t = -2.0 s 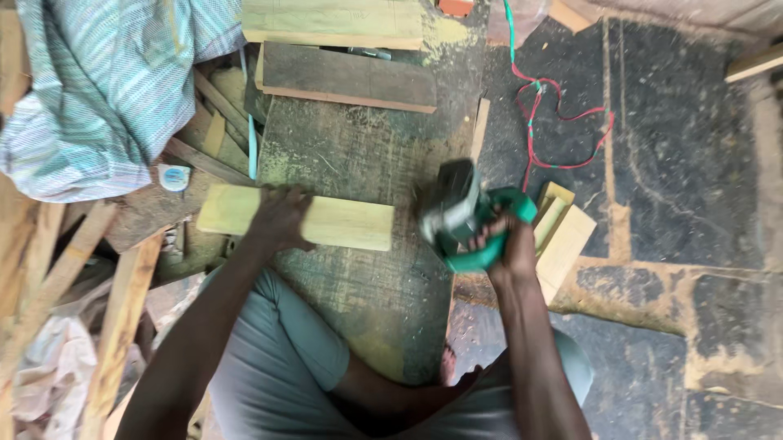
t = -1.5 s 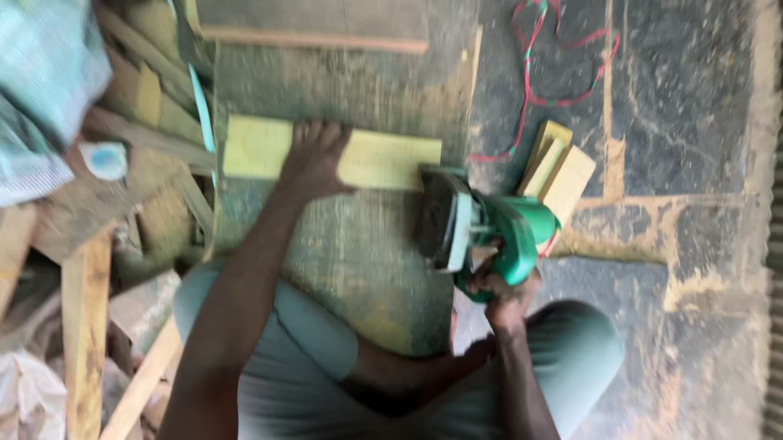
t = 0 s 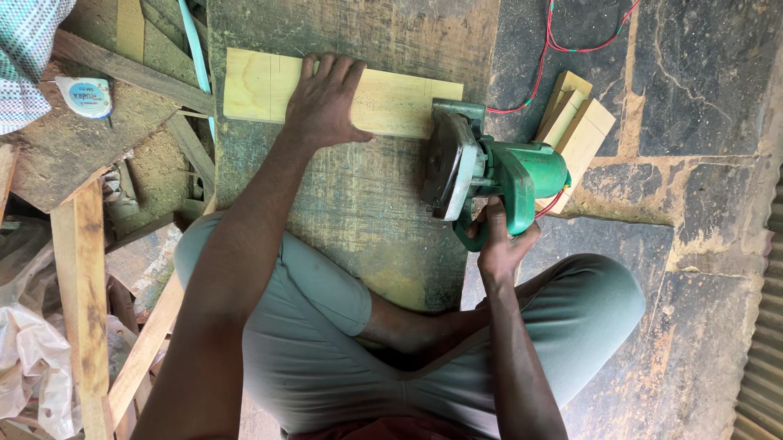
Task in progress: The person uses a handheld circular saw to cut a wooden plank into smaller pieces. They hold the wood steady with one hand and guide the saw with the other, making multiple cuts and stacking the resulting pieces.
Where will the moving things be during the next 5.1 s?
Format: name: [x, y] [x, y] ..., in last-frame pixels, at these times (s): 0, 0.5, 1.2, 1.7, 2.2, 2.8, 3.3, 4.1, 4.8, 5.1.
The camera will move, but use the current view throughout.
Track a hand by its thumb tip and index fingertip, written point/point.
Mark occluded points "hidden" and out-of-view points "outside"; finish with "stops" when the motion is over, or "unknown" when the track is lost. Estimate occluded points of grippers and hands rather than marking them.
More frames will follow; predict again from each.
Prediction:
green handheld circular saw: [489, 171] [489, 166] [492, 160] [493, 153] [496, 142] [497, 127] [498, 110] [510, 80] [577, 127] [582, 127]
pale yellow wooden plank: [344, 95] [344, 95] [343, 98] [345, 96] [347, 99] [348, 97] [346, 96] [350, 100] [347, 108] [354, 109]
left hand: [367, 143]/[357, 63] [367, 146]/[357, 63] [368, 149]/[358, 65] [369, 149]/[359, 67] [368, 149]/[359, 67] [370, 149]/[359, 66] [369, 149]/[358, 66] [369, 146]/[358, 66] [331, 107]/[377, 115] [379, 147]/[326, 99]
right hand: [494, 200]/[485, 205] [494, 198]/[485, 200] [493, 190]/[483, 198] [495, 183]/[486, 184] [495, 171]/[489, 173] [498, 154]/[489, 158] [500, 138]/[493, 141] [523, 97]/[513, 101] [622, 128]/[609, 127] [623, 132]/[610, 126]

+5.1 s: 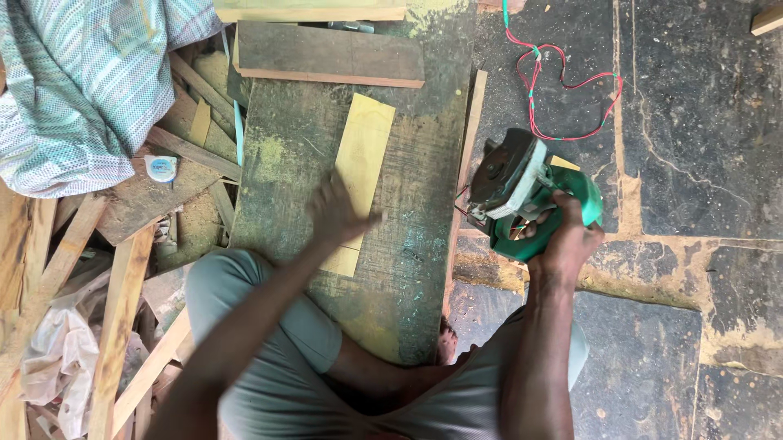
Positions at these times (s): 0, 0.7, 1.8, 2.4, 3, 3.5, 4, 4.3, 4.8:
green handheld circular saw: [526, 193] [472, 211] [439, 221] [433, 213] [433, 209] [432, 204] [433, 193] [433, 188] [432, 174]
pale yellow wooden plank: [356, 183] [332, 185] [329, 175] stops
left hand: [376, 214]/[334, 176] [344, 218]/[336, 158] [348, 212]/[339, 151] stops
right hand: [560, 197]/[551, 192] [490, 215]/[489, 213] [442, 241]/[440, 243] [435, 238]/[432, 241] [434, 233]/[432, 235] [433, 229]/[434, 229] [435, 216]/[435, 218] [434, 210]/[434, 212] [435, 193]/[436, 196]

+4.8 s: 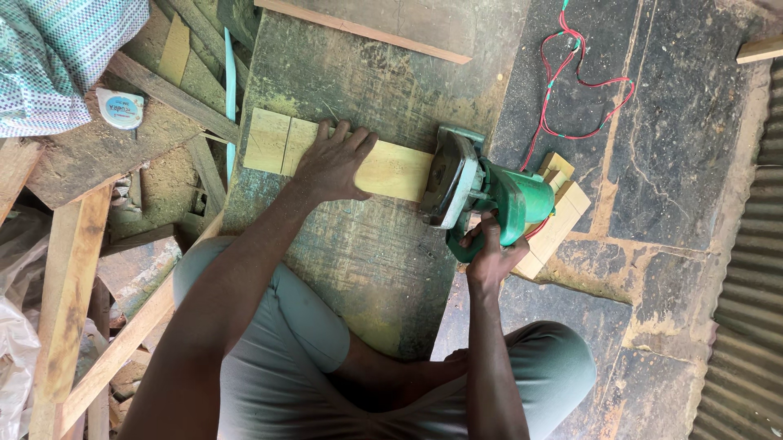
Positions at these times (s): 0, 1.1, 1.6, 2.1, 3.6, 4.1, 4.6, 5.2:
green handheld circular saw: [485, 192] [572, 222] [576, 222] [573, 229] [488, 223] [487, 213] [490, 209] [487, 201]
pale yellow wooden plank: [351, 159] [347, 152] [355, 173] [372, 146] [358, 138] stops
left hand: [364, 206]/[370, 135] [345, 192]/[372, 144] [357, 195]/[365, 172] [388, 167]/[388, 121] [364, 181]/[374, 112] stops
right hand: [487, 215]/[482, 215] [606, 230]/[595, 227] [613, 231]/[601, 226] [605, 240]/[594, 237] [495, 248]/[489, 244] [489, 240]/[482, 239] [491, 236]/[484, 234] [488, 231]/[483, 228]

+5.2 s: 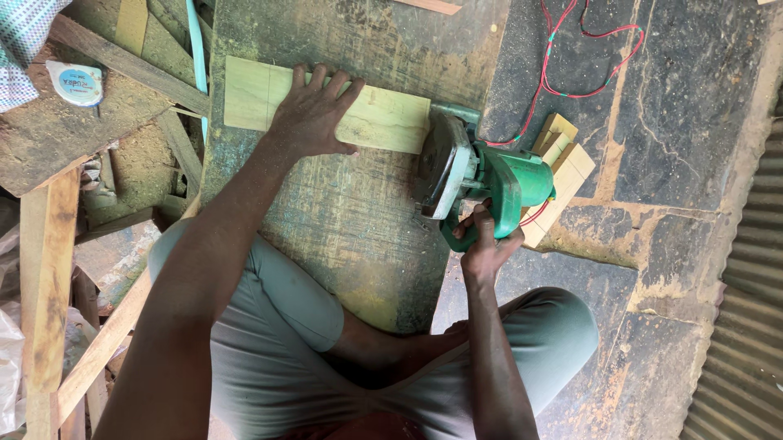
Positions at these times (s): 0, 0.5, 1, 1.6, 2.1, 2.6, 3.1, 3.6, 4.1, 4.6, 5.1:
green handheld circular saw: [480, 175] [481, 163] [479, 148] [483, 119] [533, 108] [574, 159] [571, 167] [568, 175] [480, 200] [463, 200] [456, 188]
pale yellow wooden plank: [336, 109] [335, 107] [337, 107] [337, 107] [336, 105] [338, 117] [346, 123] [370, 162] [325, 118] stops
left hand: [352, 159]/[356, 80] [350, 160]/[354, 81] [351, 159]/[356, 82] [349, 159]/[356, 82] [343, 155]/[359, 80] [319, 111]/[372, 118] [378, 177]/[334, 109] [357, 199]/[364, 127] [342, 167]/[336, 86] [349, 162]/[336, 92] [351, 162]/[336, 91]
right hand: [481, 208]/[476, 205] [481, 194]/[476, 190] [483, 177]/[479, 172] [488, 145]/[482, 144] [574, 119]/[559, 119] [619, 166]/[606, 165] [617, 168]/[604, 174] [606, 180]/[597, 175] [498, 215]/[492, 208] [466, 226]/[460, 224] [458, 220]/[454, 216]

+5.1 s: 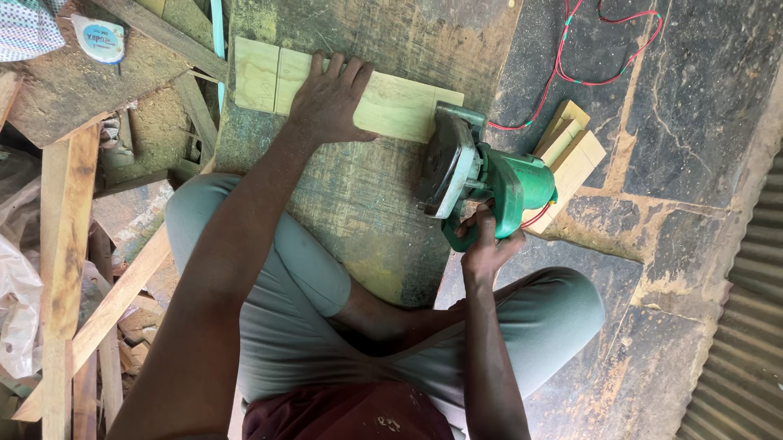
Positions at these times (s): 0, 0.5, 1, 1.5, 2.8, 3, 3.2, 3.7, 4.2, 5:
green handheld circular saw: [483, 175] [477, 168] [473, 159] [466, 147] [480, 95] [482, 91] [483, 81] [492, 56] [591, 60] [541, 201]
pale yellow wooden plank: [347, 94] [347, 92] [348, 93] [350, 93] [352, 94] [353, 93] [354, 93] [354, 93] [350, 93] [221, 124]
left hand: [372, 142]/[363, 65] [371, 142]/[365, 63] [373, 144]/[365, 65] [375, 146]/[367, 67] [374, 148]/[371, 67] [373, 148]/[372, 67] [374, 147]/[371, 67] [372, 145]/[371, 66] [366, 145]/[370, 67] [275, 178]/[223, 62]
right hand: [483, 209]/[478, 204] [482, 207]/[478, 203] [481, 204]/[475, 199] [483, 197]/[480, 191] [493, 167]/[491, 161] [495, 165]/[491, 157] [496, 160]/[491, 153] [505, 139]/[498, 135] [542, 107]/[536, 105] [526, 130]/[514, 136]

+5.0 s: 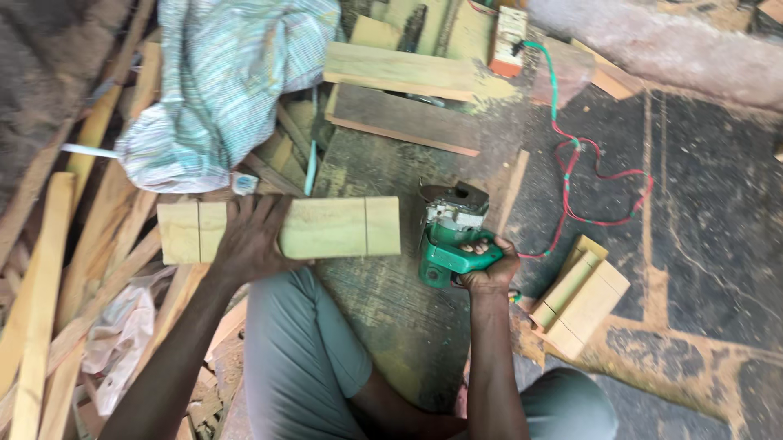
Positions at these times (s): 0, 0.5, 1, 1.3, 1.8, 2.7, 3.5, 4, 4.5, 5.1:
green handheld circular saw: [456, 235] [436, 221] [450, 225] [454, 232] [443, 243] stops
pale yellow wooden plank: [280, 229] [276, 269] [279, 275] [285, 281] [296, 296] [392, 361] [638, 396] [564, 332] [562, 338] [562, 338]
left hand: [308, 266]/[288, 194] [303, 306]/[282, 240] [312, 305]/[305, 276] [314, 301]/[311, 286] [328, 311]/[327, 309] [398, 366]/[411, 390] [342, 302]/[342, 253] [223, 288]/[220, 275] [274, 248]/[270, 220] [369, 156]/[386, 103]
right hand: [501, 238]/[492, 243] [494, 234]/[489, 233] [504, 237]/[478, 251] [503, 238]/[478, 261] [497, 241]/[484, 260] [519, 309]/[493, 289] [597, 409]/[645, 396] [531, 333]/[572, 335] [565, 401]/[564, 387] [526, 391]/[548, 383]

